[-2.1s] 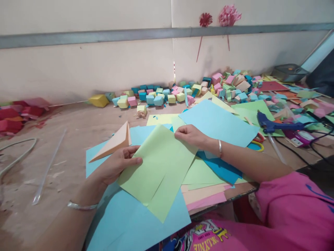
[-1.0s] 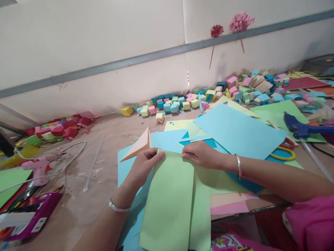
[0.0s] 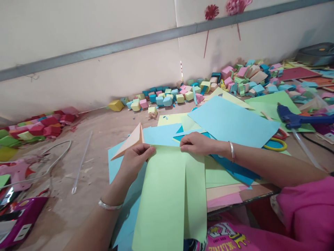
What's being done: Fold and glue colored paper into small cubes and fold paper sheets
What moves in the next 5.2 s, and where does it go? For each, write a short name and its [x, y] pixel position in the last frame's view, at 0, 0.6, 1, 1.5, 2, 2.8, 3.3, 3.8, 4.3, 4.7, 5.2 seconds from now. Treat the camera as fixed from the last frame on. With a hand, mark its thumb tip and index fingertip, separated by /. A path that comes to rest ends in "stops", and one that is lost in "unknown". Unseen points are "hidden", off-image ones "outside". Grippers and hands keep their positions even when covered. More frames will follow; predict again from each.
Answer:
light green paper sheet: [170, 195] [168, 194] [167, 194] [170, 192] [174, 178] [176, 174] [178, 173] [178, 172] [182, 170] [183, 191] [161, 168]
left hand: [157, 149]/[154, 153] [155, 146]/[152, 153] [154, 146]/[152, 152] [156, 146]/[154, 152] [160, 155]/[157, 145] [162, 157]/[162, 156] [159, 166]/[163, 156] [161, 170]/[167, 155] [165, 185]/[173, 161] [166, 154]/[166, 153] [134, 169]/[134, 170]
right hand: [182, 149]/[184, 152] [182, 145]/[189, 148] [179, 145]/[187, 149] [181, 145]/[187, 148] [184, 139]/[189, 142] [186, 140]/[190, 142] [187, 140]/[190, 142] [186, 140]/[189, 142] [185, 138]/[186, 141] [178, 146]/[179, 148] [181, 182]/[187, 178]

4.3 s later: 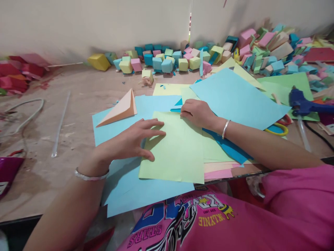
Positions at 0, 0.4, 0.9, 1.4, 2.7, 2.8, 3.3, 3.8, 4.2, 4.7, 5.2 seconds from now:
light green paper sheet: [175, 145] [175, 164] [153, 140] [143, 148] [149, 153] [149, 153] [151, 151] stops
left hand: [156, 157]/[167, 135] [159, 126]/[160, 126] [120, 138]/[120, 139] [113, 161]/[95, 151] [117, 172]/[124, 170] [117, 171]/[123, 169] [125, 169]/[135, 158] [155, 161]/[144, 142] [157, 161]/[144, 142] stops
right hand: [183, 112]/[183, 116] [174, 119]/[175, 121] [174, 156]/[181, 153] [175, 176]/[171, 174] [174, 179]/[169, 178] [175, 178]/[169, 178] [174, 179]/[173, 177] [174, 175]/[175, 175] [176, 183]/[165, 176] [200, 183]/[205, 185] [193, 181]/[179, 168]

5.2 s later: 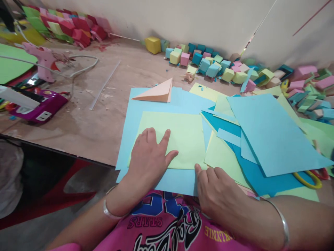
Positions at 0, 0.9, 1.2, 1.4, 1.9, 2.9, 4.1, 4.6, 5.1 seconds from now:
light green paper sheet: [172, 139] [173, 140] [173, 140] [173, 141] [173, 140] [174, 142] [173, 140] [172, 139] [183, 127]
left hand: [175, 151]/[169, 131] [150, 160]/[132, 134] [134, 155]/[115, 131] [132, 154]/[125, 132] [176, 201]/[180, 168] [155, 162]/[161, 149] [149, 153]/[148, 134] [161, 155]/[166, 136] [168, 140]/[173, 125]
right hand: [203, 186]/[193, 167] [203, 188]/[194, 171] [204, 188]/[194, 171] [205, 187]/[193, 171] [204, 186]/[194, 173] [205, 186]/[195, 173] [195, 189]/[190, 174] [181, 180]/[186, 142] [188, 165]/[188, 142]

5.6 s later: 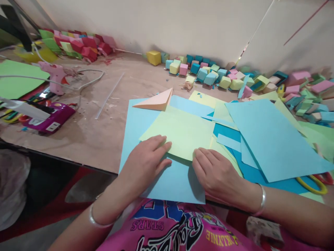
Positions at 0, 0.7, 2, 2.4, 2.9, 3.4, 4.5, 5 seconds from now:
light green paper sheet: [180, 134] [171, 143] [155, 141] [181, 148] [174, 145] stops
left hand: [168, 156]/[170, 146] [150, 164]/[154, 157] [160, 172]/[160, 174] [166, 175]/[171, 166] [163, 175]/[165, 172] [153, 171]/[153, 174] [152, 168]/[150, 180] [153, 164]/[151, 177]
right hand: [199, 169]/[193, 160] [195, 175]/[193, 172] [193, 178]/[177, 167] [200, 161]/[190, 161] [192, 166]/[192, 168] [192, 156]/[201, 158] [192, 152]/[202, 157] [191, 151]/[201, 157]

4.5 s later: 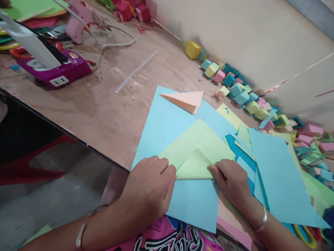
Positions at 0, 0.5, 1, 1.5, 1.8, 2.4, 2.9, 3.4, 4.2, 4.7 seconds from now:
light green paper sheet: [194, 155] [195, 153] [195, 153] [195, 153] [196, 152] [191, 150] [192, 148] [193, 149] [195, 149] [195, 147]
left hand: [170, 174]/[166, 187] [174, 171]/[168, 185] [170, 172]/[167, 186] [162, 173]/[166, 187] [175, 173]/[178, 183] [198, 198]/[193, 182] [198, 198]/[198, 177] [193, 201]/[195, 174] [203, 201]/[204, 177] [198, 191]/[203, 173]
right hand: [211, 168]/[219, 177] [211, 167]/[219, 177] [210, 166]/[219, 176] [209, 165]/[220, 177] [209, 165]/[220, 177] [212, 166]/[217, 174] [215, 161]/[217, 171] [216, 161]/[216, 170] [215, 161]/[215, 169] [207, 170]/[220, 176]

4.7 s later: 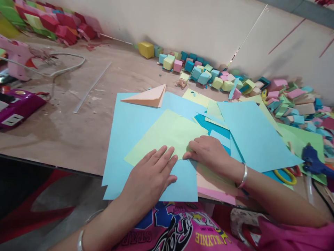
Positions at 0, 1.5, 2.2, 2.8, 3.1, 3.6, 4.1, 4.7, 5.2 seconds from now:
light green paper sheet: [164, 137] [166, 146] [163, 158] [162, 166] [162, 167] [163, 148] [160, 144] [161, 144] [164, 145]
left hand: [175, 175]/[177, 158] [147, 174]/[158, 171] [143, 170]/[158, 159] [153, 171]/[166, 164] [150, 166]/[166, 163] [151, 157]/[159, 159] [156, 154]/[157, 146] [147, 154]/[132, 128] [146, 155]/[143, 139]
right hand: [182, 154]/[197, 155] [195, 157]/[190, 159] [198, 156]/[194, 163] [200, 156]/[193, 162] [199, 156]/[194, 163] [198, 151]/[200, 157] [196, 151]/[201, 155] [195, 151]/[199, 154] [194, 151]/[202, 153]

